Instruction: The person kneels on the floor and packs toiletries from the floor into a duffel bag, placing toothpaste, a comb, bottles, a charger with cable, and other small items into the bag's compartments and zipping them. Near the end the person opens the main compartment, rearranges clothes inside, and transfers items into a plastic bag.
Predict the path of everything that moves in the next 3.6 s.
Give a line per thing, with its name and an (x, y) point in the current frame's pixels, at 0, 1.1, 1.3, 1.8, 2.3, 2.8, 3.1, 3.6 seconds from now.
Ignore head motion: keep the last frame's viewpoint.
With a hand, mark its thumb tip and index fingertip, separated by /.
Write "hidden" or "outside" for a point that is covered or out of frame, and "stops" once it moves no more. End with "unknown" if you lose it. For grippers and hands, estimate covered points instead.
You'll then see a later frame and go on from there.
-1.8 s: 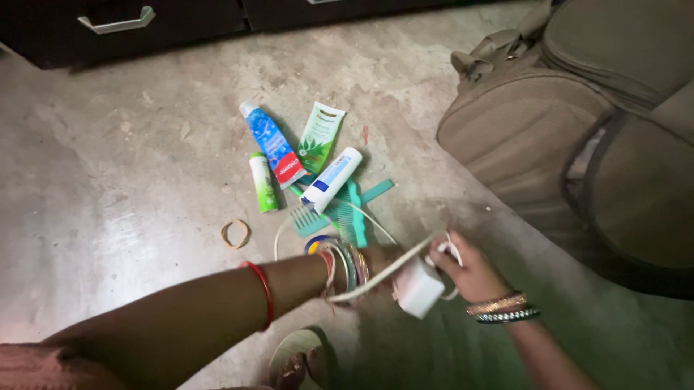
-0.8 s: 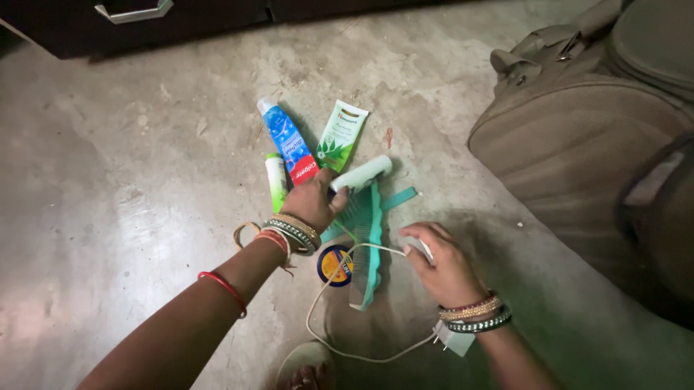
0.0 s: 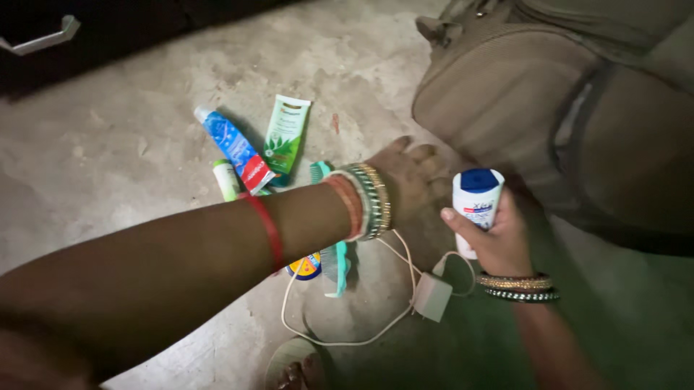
white shampoo bottle with blue cap: (476, 209) outside outside (684, 148) (656, 142) (636, 145) (593, 156) (602, 166)
olive duffel bag with pocket flap: (575, 103) outside (687, 76) (681, 78) (662, 78) (657, 82) (667, 81) (665, 73)
left hand: (421, 215)/(445, 186) (686, 55)/outside (674, 28)/outside (656, 29)/outside (642, 44)/outside (643, 37)/outside (644, 36)/outside (648, 38)/outside
right hand: (449, 213)/(467, 191) outside (677, 184)/outside (637, 158)/outside (617, 155)/outside (613, 154)/(685, 121) (564, 168)/(611, 136) (582, 174)/(614, 155)

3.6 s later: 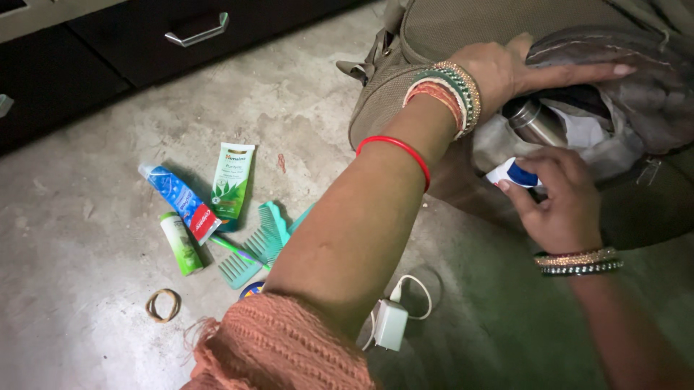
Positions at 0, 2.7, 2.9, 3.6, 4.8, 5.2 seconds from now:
blue and red Colgate toothpaste tube: (181, 200) (315, 200) (374, 209) (464, 236) (510, 205) (500, 191)
olive duffel bag with pocket flap: (542, 97) (480, 111) (500, 117) (548, 101) (530, 101) (530, 101)
left hand: (521, 75)/(620, 61) (558, 92)/(551, 85) (556, 103)/(536, 92) (525, 100)/(499, 94) (446, 189)/(440, 194) (412, 192)/(422, 214)
right hand: (504, 184)/(523, 165) (369, 196)/(376, 181) (450, 205)/(467, 191) (462, 232)/(472, 211) (544, 191)/(555, 174) (497, 225)/(525, 167)

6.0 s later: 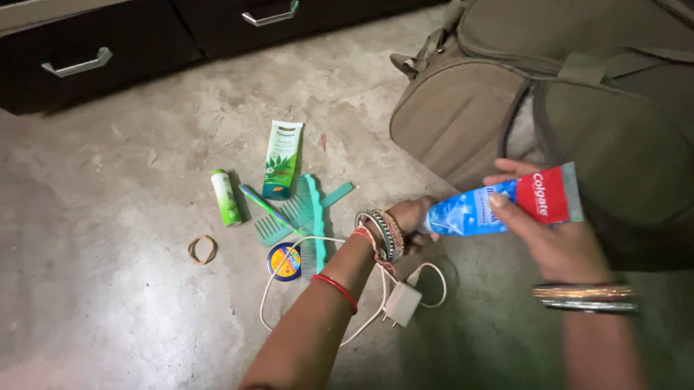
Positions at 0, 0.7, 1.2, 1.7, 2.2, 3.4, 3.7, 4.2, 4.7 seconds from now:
blue and red Colgate toothpaste tube: (501, 206) (593, 139) (564, 135) (558, 126) (570, 129) (546, 131) (542, 145) (522, 139) (531, 146)
left hand: (434, 197)/(446, 219) (482, 220)/(470, 203) (497, 215)/(478, 191) (518, 172)/(499, 136) (504, 139)/(509, 130) (490, 140)/(487, 146) (483, 150)/(483, 149) (484, 152)/(490, 137) (479, 158)/(478, 146)
right hand: (500, 195)/(503, 172) (614, 122)/(610, 102) (572, 113)/(599, 95) (557, 118)/(585, 81) (582, 112)/(585, 97) (576, 120)/(569, 98) (556, 144)/(546, 136) (534, 140)/(540, 126) (531, 157)/(536, 154)

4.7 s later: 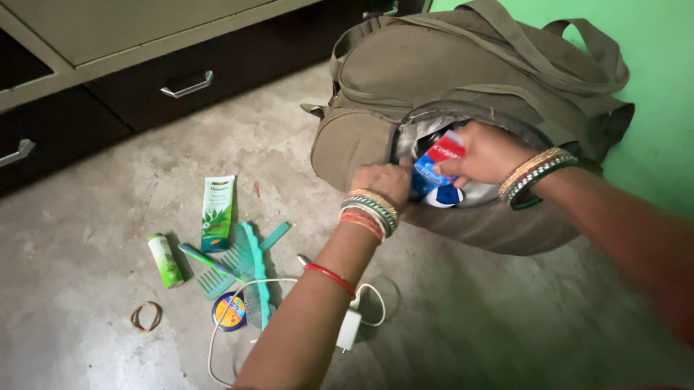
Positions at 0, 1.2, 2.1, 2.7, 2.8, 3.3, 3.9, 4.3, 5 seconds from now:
blue and red Colgate toothpaste tube: (436, 165) (426, 183) stops
green and white face wash tube: (217, 213) (217, 213) (217, 213) (217, 213) (217, 213) (217, 213) (217, 213) (217, 213) (241, 207)
olive duffel bag with pocket flap: (466, 125) (473, 119) (470, 122) (467, 117) (466, 116) (473, 117) (343, 151) stops
left hand: (401, 182)/(399, 171) (421, 140)/(446, 99) (447, 99)/(423, 69) (404, 128)/(422, 116) (400, 120)/(418, 112) (394, 148)/(428, 109) (204, 248)/(192, 235) (240, 243)/(208, 236) (271, 246)/(260, 207)
right hand: (439, 173)/(445, 170) (516, 208)/(518, 178) (520, 113)/(506, 114) (506, 115)/(502, 122) (508, 122)/(523, 109) (483, 163)/(484, 134) (333, 246)/(326, 235) (266, 266)/(265, 262) (281, 266)/(278, 255)

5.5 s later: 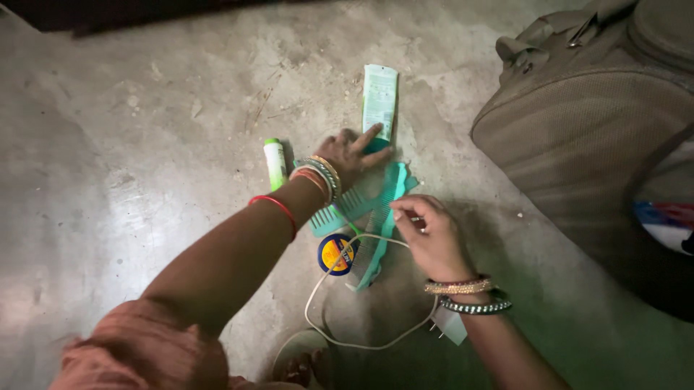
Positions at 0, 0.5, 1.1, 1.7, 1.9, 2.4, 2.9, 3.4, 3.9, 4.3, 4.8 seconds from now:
green and white face wash tube: (378, 110) (387, 114) (478, 235) outside outside outside outside outside outside outside outside
olive duffel bag with pocket flap: (607, 135) (607, 135) (607, 135) (607, 135) outside outside outside outside outside outside outside
left hand: (359, 166)/(390, 146) (374, 138)/(369, 113) (459, 164)/(445, 176) (626, 287)/(647, 247) outside outside (651, 126)/outside (640, 127)/outside (643, 126)/outside (636, 133)/outside (686, 121)/outside
right hand: (397, 217)/(395, 207) (416, 200)/(434, 162) (434, 241)/(463, 208) (693, 314)/outside outside outside outside outside outside outside outside

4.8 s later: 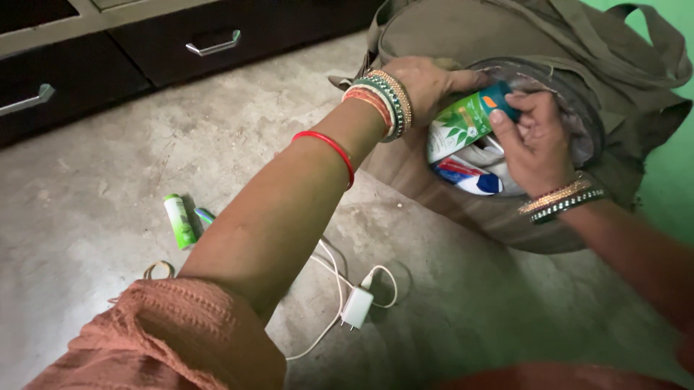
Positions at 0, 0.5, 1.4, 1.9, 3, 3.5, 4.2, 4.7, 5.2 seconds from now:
green and white face wash tube: (470, 121) (452, 146) (437, 162) (447, 153) stops
small lime green and white bottle: (180, 222) (180, 222) (180, 222) hidden (276, 192) (394, 192) (597, 152) (597, 146) (576, 156)
olive duffel bag with pocket flap: (515, 108) (516, 109) (509, 103) (424, 108) (424, 108) (424, 108) (424, 108) (543, 103) (536, 107)
left hand: (440, 104)/(494, 76) (462, 88)/(491, 85) (459, 103)/(482, 97) (307, 177)/(307, 167) (289, 229)/(276, 207) (332, 232)/(337, 206) (470, 246)/(485, 216) (483, 209)/(506, 178) (467, 196)/(492, 179)
right hand: (497, 121)/(510, 106) (467, 144)/(469, 139) (434, 149)/(443, 139) (358, 217)/(349, 198) (293, 194)/(299, 181) (402, 204)/(399, 160) (553, 172)/(552, 137) (555, 167)/(549, 136) (544, 166)/(557, 141)

